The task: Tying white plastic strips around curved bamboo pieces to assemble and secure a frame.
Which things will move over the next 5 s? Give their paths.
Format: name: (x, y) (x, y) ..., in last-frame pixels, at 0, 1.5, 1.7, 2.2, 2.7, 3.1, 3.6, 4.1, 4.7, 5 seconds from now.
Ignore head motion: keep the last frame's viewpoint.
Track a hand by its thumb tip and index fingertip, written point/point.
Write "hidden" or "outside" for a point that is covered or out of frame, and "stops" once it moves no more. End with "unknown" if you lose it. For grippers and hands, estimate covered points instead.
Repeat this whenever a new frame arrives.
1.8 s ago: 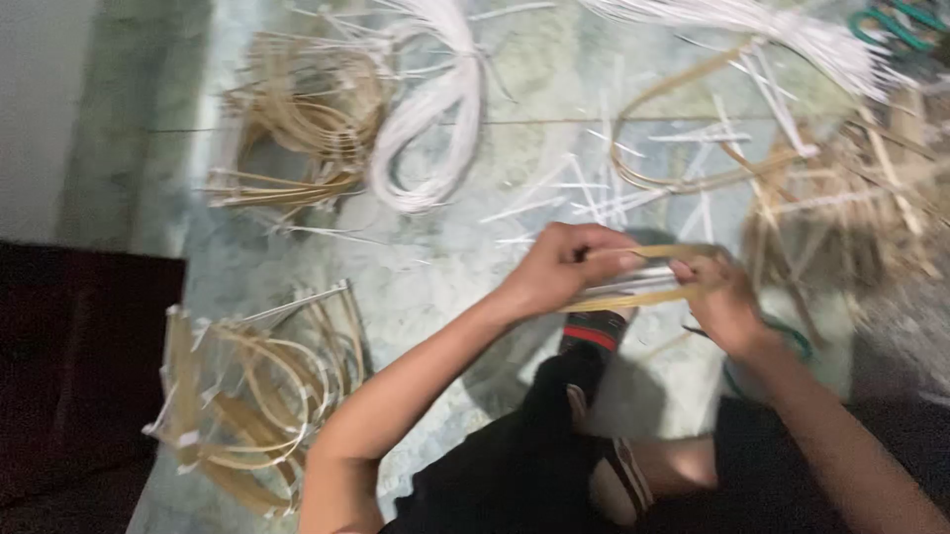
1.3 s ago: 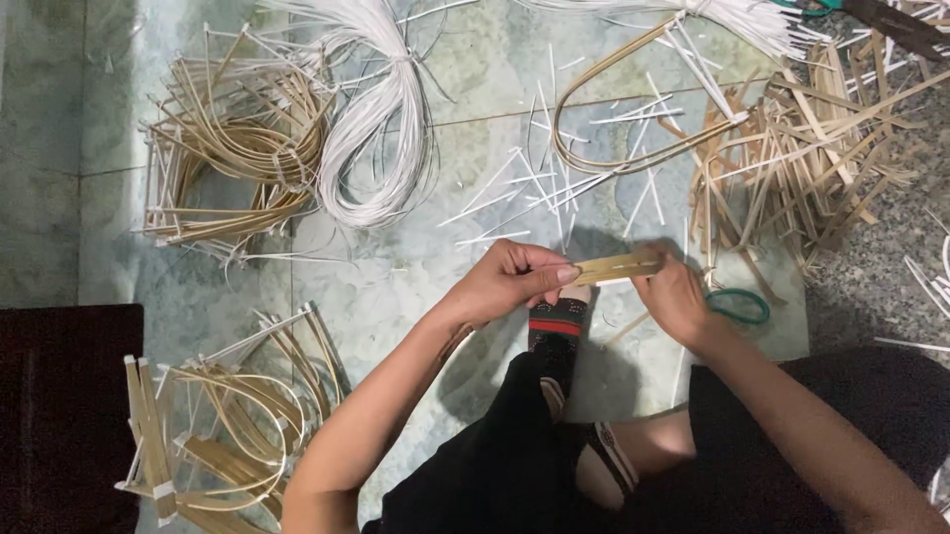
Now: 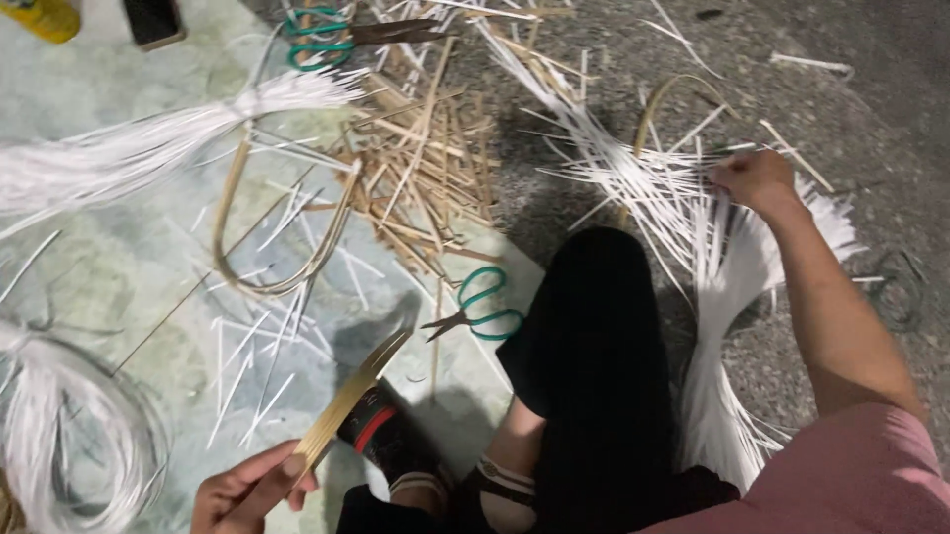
U-shaped bamboo frame with white crossbars: (344, 403) (355, 423) (354, 424) (339, 440) (342, 433) (347, 434) (340, 434) (337, 436) (353, 435) (350, 442)
long white plastic strip: hidden (383, 439) (423, 442) (409, 476) (427, 465) (403, 441) (324, 418) (330, 459) (365, 389) (336, 463)
left hand: (292, 474)/(304, 450) (330, 457)/(343, 430) (333, 453)/(343, 429) (327, 451)/(341, 434) (332, 444)/(342, 440) (339, 450)/(348, 430) (335, 454)/(329, 443) (331, 457)/(325, 444) (343, 451)/(347, 449) (342, 452)/(349, 448)
right hand: (711, 176)/(725, 182) (403, 456)/(400, 456) (404, 448)/(394, 437) (326, 466)/(313, 454) (377, 451)/(356, 463) (330, 439)/(316, 433) (300, 414)/(321, 414) (306, 393)/(315, 399) (320, 283)/(334, 278) (352, 472)/(330, 482)

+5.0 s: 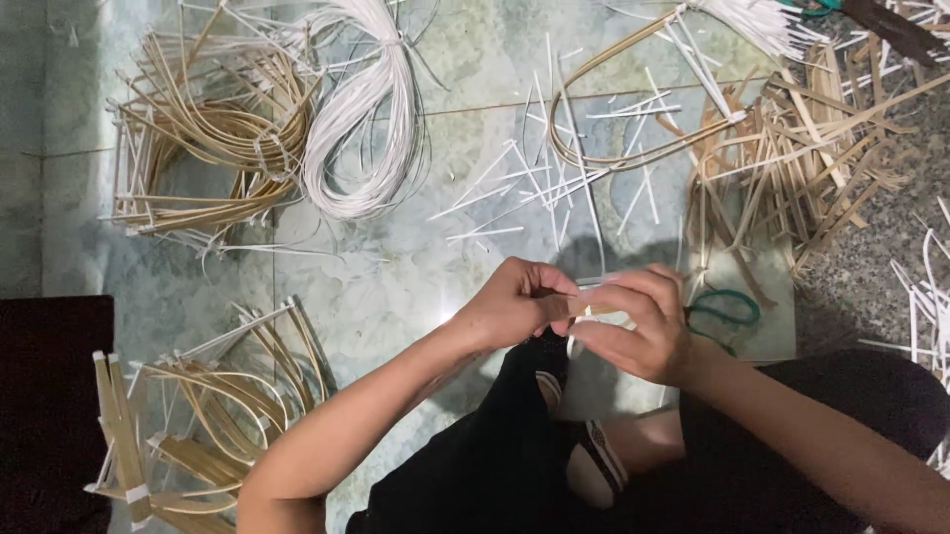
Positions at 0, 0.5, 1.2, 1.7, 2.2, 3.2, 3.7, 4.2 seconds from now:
long white plastic strip: (582, 314) (596, 326) (625, 274) (601, 366) (603, 318) (562, 309) (586, 313) (550, 355)
right hand: (577, 330)/(577, 326) (590, 261)/(584, 255) (639, 226)/(651, 229) (589, 274)/(587, 268) (614, 249)/(611, 258) (586, 280)/(593, 288) (595, 327)/(592, 325) (579, 275)/(578, 268)

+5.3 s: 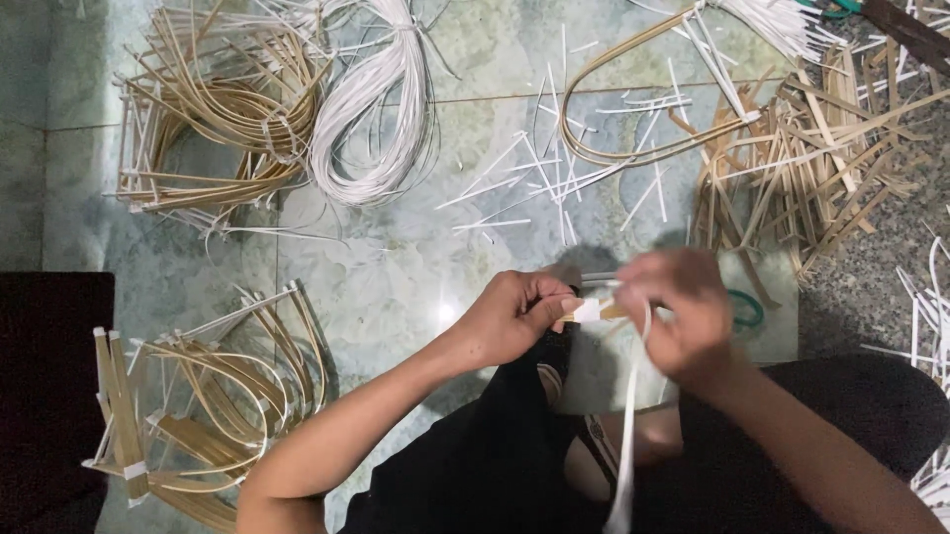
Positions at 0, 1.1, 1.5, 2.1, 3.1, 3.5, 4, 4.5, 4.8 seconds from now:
long white plastic strip: (637, 356) (591, 366) (522, 343) (582, 291) (625, 352) (619, 264) (657, 224) (625, 262) (653, 259)
left hand: (574, 305)/(569, 321) (586, 331)/(601, 303) (578, 330)/(565, 297) (567, 323)/(573, 302) (570, 314)/(579, 315) (575, 328)/(588, 296) (574, 320)/(581, 296) stops
right hand: (619, 298)/(628, 309) (592, 323)/(579, 314) (558, 283)/(551, 276) (591, 256)/(593, 253) (608, 279)/(611, 289) (602, 271)/(605, 270) (746, 142)/(731, 135) (598, 282)/(598, 272) (603, 293)/(599, 280)

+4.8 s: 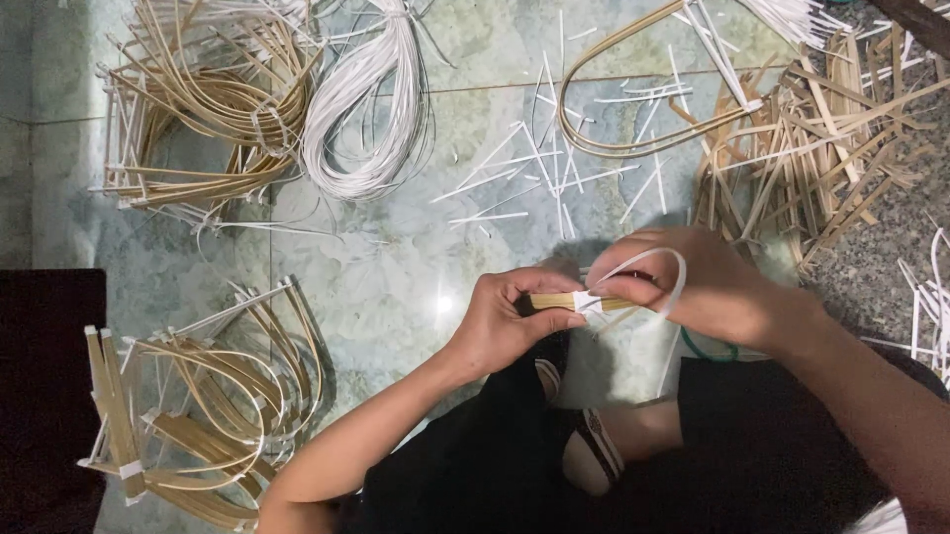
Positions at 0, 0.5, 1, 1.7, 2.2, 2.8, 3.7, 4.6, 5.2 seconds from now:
long white plastic strip: (653, 257) (636, 276) (642, 258) (632, 257) (630, 269) (609, 248) (627, 257) (614, 398) (616, 393)
right hand: (604, 292)/(598, 279) (595, 307)/(601, 301) (596, 305)/(591, 296) (585, 306)/(585, 287) (592, 311)/(593, 301) (599, 310)/(595, 296) (591, 319)/(591, 304) (676, 440)/(653, 429) (596, 359)/(595, 353)

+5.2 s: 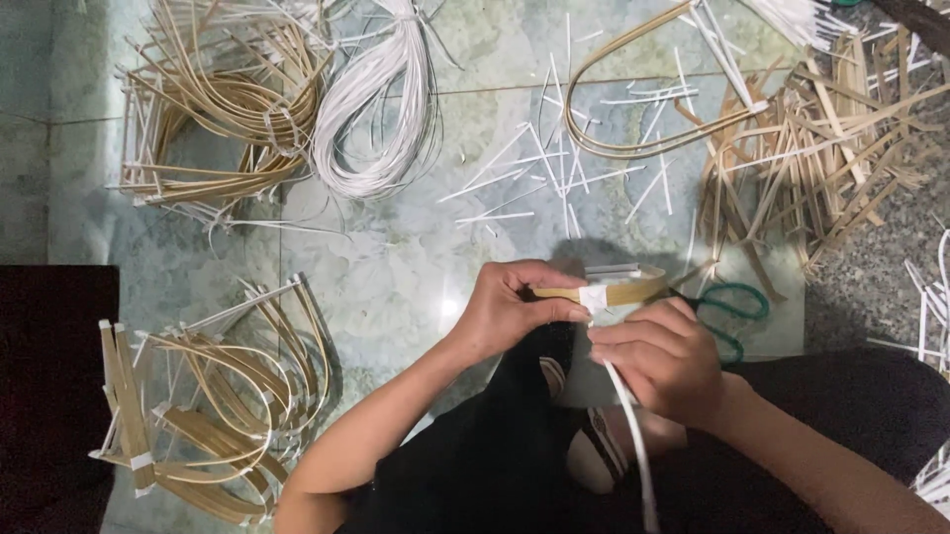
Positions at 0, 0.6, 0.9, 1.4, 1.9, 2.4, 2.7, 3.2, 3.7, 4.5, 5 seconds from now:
U-shaped bamboo frame with white crossbars: (594, 297) (596, 301) (596, 302) (610, 317) (600, 244) (667, 227) (647, 248) (626, 281) (632, 292) (634, 306) (636, 312)
long white plastic strip: (620, 389) (689, 333) (667, 258) (642, 232) (569, 257) (608, 300) (529, 218) (614, 258) (609, 258) (598, 270) (596, 270)
left hand: (578, 312)/(582, 287) (585, 320)/(591, 293) (586, 323)/(592, 297) (599, 326)/(588, 327) (567, 374)/(581, 362) (588, 347)/(599, 351) (607, 314)/(609, 316) (557, 253)/(568, 273) (559, 260)/(578, 267) (564, 266)/(583, 283) (564, 270)/(584, 268)
right hand: (602, 355)/(601, 349) (620, 328)/(632, 327) (624, 275)/(624, 275) (604, 284)/(607, 287) (606, 317)/(597, 308) (615, 279)/(620, 263) (595, 283)/(592, 289) (681, 250)/(679, 233) (607, 269)/(605, 247) (592, 274)/(590, 256) (592, 273)/(592, 255)

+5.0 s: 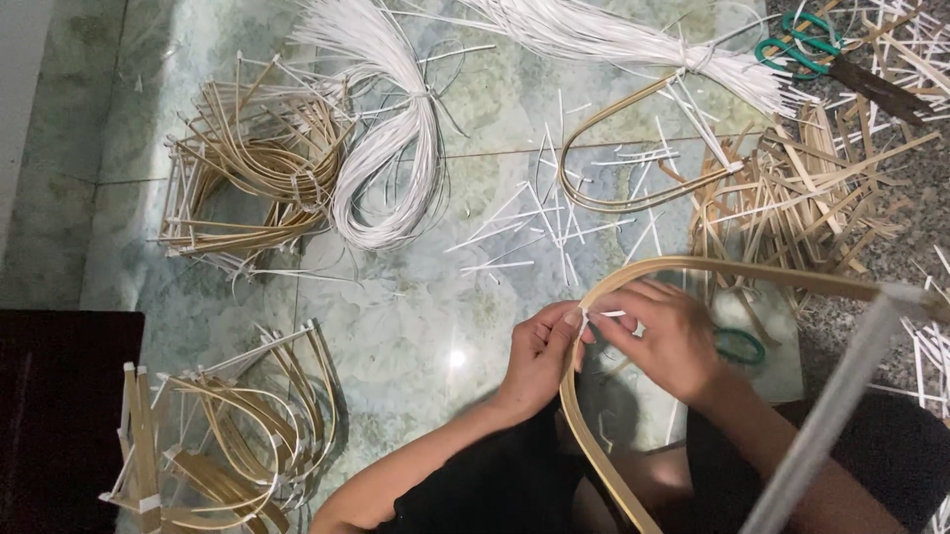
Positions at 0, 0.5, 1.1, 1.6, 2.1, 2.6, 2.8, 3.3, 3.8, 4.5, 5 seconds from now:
U-shaped bamboo frame with white crossbars: (646, 356) (640, 336) (534, 281) (522, 306) (535, 317) (488, 288) (486, 293) (484, 294) (476, 165) (633, 292) (645, 298)
long white plastic strip: (606, 314) (573, 303) (582, 412) (624, 315) (622, 353) (599, 282) (586, 261) (557, 243) (584, 259) (629, 287) (656, 299)
small green-handled scissors: (738, 346) (738, 346) (738, 346) (738, 346) (738, 346) (713, 368) (658, 398) (595, 325) (685, 374) stops
white plastic strip: hidden hidden hidden hidden hidden hidden hidden hidden hidden (910, 386) (703, 352)
left hand: (576, 314)/(595, 313) (567, 303)/(586, 299) (556, 298)/(573, 300) (590, 292)/(604, 312) (569, 290)/(603, 299) (546, 248)/(560, 244) (548, 240)/(560, 232) (550, 243)/(560, 237) (385, 185)/(403, 187) (600, 332)/(612, 307) (603, 338)/(608, 296)
right hand: (602, 317)/(602, 300) (576, 339)/(576, 317) (617, 419)/(605, 369) (643, 350)/(628, 390) (715, 368)/(691, 382) (724, 390)/(727, 380) (640, 400)/(644, 387) (579, 322)/(584, 332) (724, 406)/(733, 382) (941, 381)/outside (695, 354)/(698, 355)

